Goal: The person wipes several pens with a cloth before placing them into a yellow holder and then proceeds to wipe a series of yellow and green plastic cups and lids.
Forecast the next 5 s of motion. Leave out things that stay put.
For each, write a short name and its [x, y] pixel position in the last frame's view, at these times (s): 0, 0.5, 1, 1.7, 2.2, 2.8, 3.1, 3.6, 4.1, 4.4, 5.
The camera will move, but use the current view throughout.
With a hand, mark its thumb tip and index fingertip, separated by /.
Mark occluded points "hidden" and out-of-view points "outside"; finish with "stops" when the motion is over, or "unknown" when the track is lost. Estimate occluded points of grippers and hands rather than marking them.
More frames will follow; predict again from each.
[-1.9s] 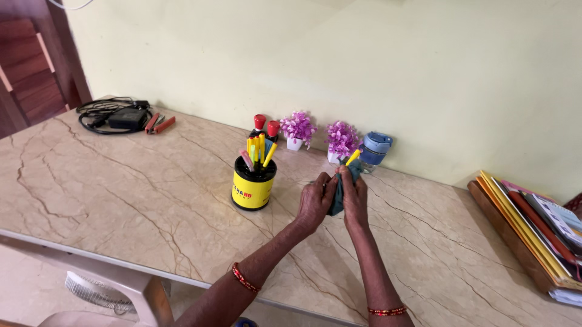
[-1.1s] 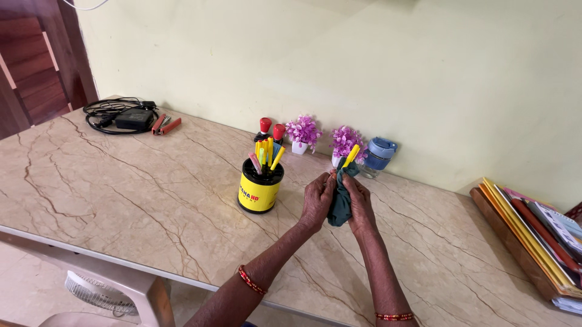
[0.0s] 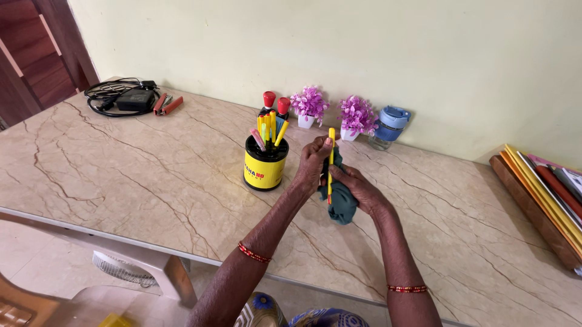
yellow pen: [331, 163] [334, 158] [321, 146] [325, 145] [324, 144] [324, 142] [325, 143] [325, 142] [326, 142] [325, 144] [318, 147]
dark green cloth: [341, 198] [342, 196] [338, 204] [327, 159] [326, 159] [326, 159] [328, 157] [327, 158] [328, 158] [359, 147] [343, 151]
left hand: [333, 141]/[341, 141] [334, 142]/[341, 149] [321, 129]/[327, 142] [304, 133]/[324, 157] [300, 133]/[327, 151] [301, 133]/[324, 155] [303, 133]/[323, 157] [305, 133]/[323, 158] [305, 133]/[323, 157] [303, 134]/[332, 137] [316, 133]/[323, 142]
right hand: [335, 167]/[326, 175] [335, 167]/[329, 174] [321, 183]/[317, 191] [327, 148]/[327, 141] [325, 146]/[326, 138] [326, 147]/[326, 138] [327, 147]/[327, 138] [327, 146]/[327, 137] [327, 147]/[329, 137] [364, 131]/[367, 123] [350, 138]/[358, 122]

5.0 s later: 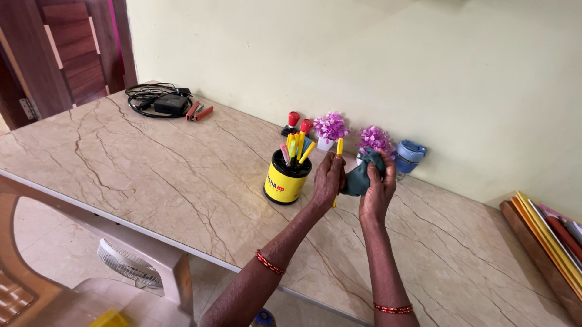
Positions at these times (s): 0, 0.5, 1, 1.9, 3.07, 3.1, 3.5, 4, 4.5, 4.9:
yellow pen: [338, 168] [344, 158] [351, 168] [337, 159] [341, 158] [342, 158] [346, 159] [362, 166] [349, 169] [354, 173]
dark green cloth: [362, 174] [352, 173] [374, 174] [358, 181] [360, 180] [359, 180] [374, 171] [376, 175] [356, 172] [359, 180]
left hand: [338, 155]/[343, 164] [346, 157]/[345, 163] [368, 179]/[357, 172] [357, 166]/[348, 161] [357, 165]/[350, 164] [357, 165]/[349, 164] [344, 159]/[346, 165] [354, 170]/[357, 171] [322, 154]/[353, 168] [332, 156]/[353, 172]
right hand: [370, 163]/[379, 149] [358, 165]/[366, 151] [395, 165]/[390, 155] [372, 162]/[365, 163] [379, 163]/[368, 157] [376, 164]/[369, 157] [371, 165]/[381, 154] [369, 169]/[385, 152] [359, 182]/[352, 155] [364, 185]/[359, 160]

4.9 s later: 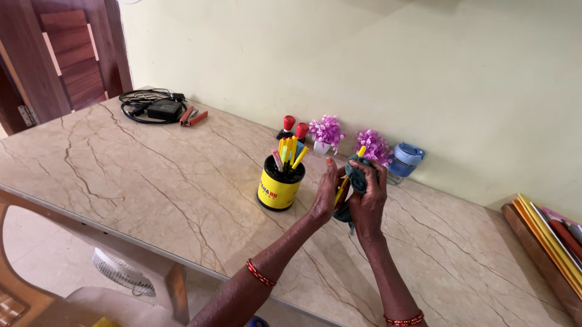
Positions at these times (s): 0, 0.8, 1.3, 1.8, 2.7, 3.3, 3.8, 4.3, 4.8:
yellow pen: [348, 176] [353, 171] [351, 176] [345, 166] [346, 160] [358, 176] [362, 175] [349, 182] [343, 191]
dark green cloth: [353, 184] [358, 186] [351, 187] [337, 223] [326, 227] [364, 195] [359, 198] [345, 209] [339, 224]
left hand: [327, 160]/[349, 175] [345, 171]/[351, 184] [329, 162]/[354, 175] [341, 168]/[348, 176] [345, 165]/[352, 168] [356, 187]/[357, 183] [350, 192]/[345, 195] [343, 173]/[342, 175] [351, 171]/[356, 176]
right hand: [359, 190]/[353, 164] [360, 177]/[363, 160] [359, 186]/[353, 159] [346, 208]/[349, 188] [336, 215]/[339, 201] [366, 163]/[381, 154] [367, 169]/[373, 163] [348, 185]/[351, 175] [340, 197]/[341, 191]

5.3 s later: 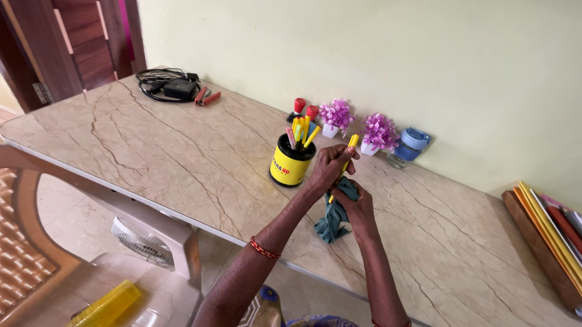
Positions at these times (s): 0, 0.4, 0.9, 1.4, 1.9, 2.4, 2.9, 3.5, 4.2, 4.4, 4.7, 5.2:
yellow pen: [345, 165] [333, 130] [321, 129] [333, 124] [325, 133] hidden hidden hidden hidden hidden hidden hidden
dark green cloth: [335, 213] [334, 216] [334, 216] [334, 216] [334, 216] [334, 216] [334, 216] [331, 201] [400, 251] stops
yellow and black pen holder: [292, 162] [292, 162] [292, 162] [300, 168] [298, 168] [298, 166] [302, 159] [301, 158] [301, 158] [301, 158] [301, 158] [313, 158]
translucent yellow plastic cup: [107, 306] [107, 306] [107, 306] [107, 306] [107, 306] [107, 306] [107, 306] [107, 306] [145, 302] [135, 302] [178, 229] [293, 172]
left hand: [354, 148]/[358, 158] [341, 120]/[341, 116] [332, 116]/[331, 114] [290, 135]/[285, 134] [293, 138]/[302, 136] [288, 147]/[285, 155] [288, 150]/[286, 159] [229, 187]/[231, 183] [151, 320]/[137, 296] [152, 311]/[138, 283] [200, 236]/[193, 198] [307, 174]/[283, 152]
right hand: [335, 189]/[336, 186] [331, 178]/[341, 156] [322, 126]/[323, 124] [330, 121]/[333, 120] [319, 135]/[324, 135] [303, 172]/[319, 148] [309, 170]/[322, 154] [318, 216]/[336, 193] [149, 317]/[161, 285] [143, 303]/[164, 270] [266, 201]/[292, 174] [299, 157]/[340, 140]

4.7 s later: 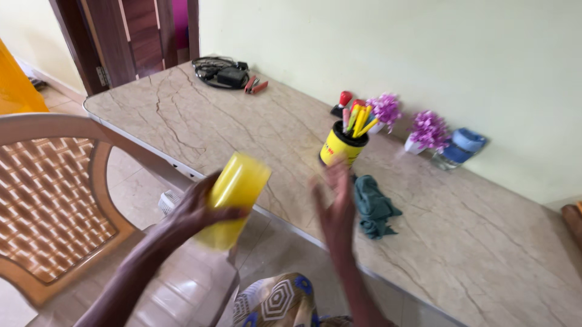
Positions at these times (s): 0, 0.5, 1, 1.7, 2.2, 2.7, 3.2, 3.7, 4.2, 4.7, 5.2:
yellow and black pen holder: [342, 147] [354, 152] [422, 181] stops
translucent yellow plastic cup: [233, 200] [333, 159] [341, 162] [346, 158] [356, 171] [314, 154] [363, 173] [365, 174] [376, 160] [374, 159] [350, 153]
translucent yellow plastic cup: hidden hidden hidden [358, 143] [385, 151] [392, 183] [402, 218] stops
left hand: [246, 211]/[239, 177] [347, 165]/[324, 143] [351, 181]/[335, 147] [350, 186]/[336, 157] [354, 189]/[349, 173] [324, 168]/[315, 150] [367, 201]/[353, 168] [362, 208]/[353, 171] [377, 193]/[357, 158] [371, 179]/[368, 142] [356, 171]/[313, 130]
right hand: [307, 187]/[333, 164] [336, 150]/[380, 137] [393, 183]/[463, 178] [344, 143]/[365, 134] [385, 143]/[378, 127] [372, 169]/[395, 156] [375, 190]/[420, 170] [366, 160]/[383, 145] [373, 144]/[396, 125] [367, 129]/[391, 96] [381, 162]/[368, 162]

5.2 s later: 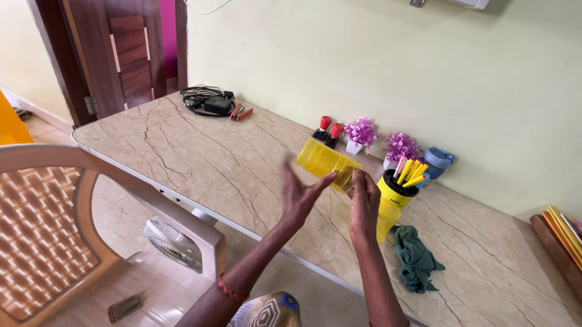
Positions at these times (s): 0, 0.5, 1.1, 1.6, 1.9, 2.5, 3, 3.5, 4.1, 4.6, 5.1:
translucent yellow plastic cup: [328, 164] [337, 184] [343, 187] [378, 181] [360, 195] [353, 207] [358, 199] [352, 200] [372, 200] [360, 216] [278, 212]
translucent yellow plastic cup: hidden hidden [326, 209] [288, 167] [283, 164] stops
translucent yellow plastic cup: hidden hidden hidden hidden hidden hidden hidden hidden hidden [379, 215] [472, 266]
left hand: [336, 181]/[295, 146] [327, 196]/[331, 164] [340, 211]/[330, 187] [303, 177]/[284, 150] [315, 190]/[284, 145] [344, 222]/[344, 194] [350, 217]/[347, 187] [359, 219]/[358, 191] [367, 226]/[359, 192] [350, 244]/[364, 207] [291, 244]/[301, 200]
right hand: [359, 173]/[347, 174] [350, 170]/[347, 186] [362, 166]/[363, 187] [412, 157]/[405, 185] [388, 174]/[376, 192] [368, 188]/[362, 204] [369, 175]/[373, 195] [371, 176]/[369, 191] [388, 177]/[381, 195] [371, 237]/[376, 196] [492, 281]/[498, 252]

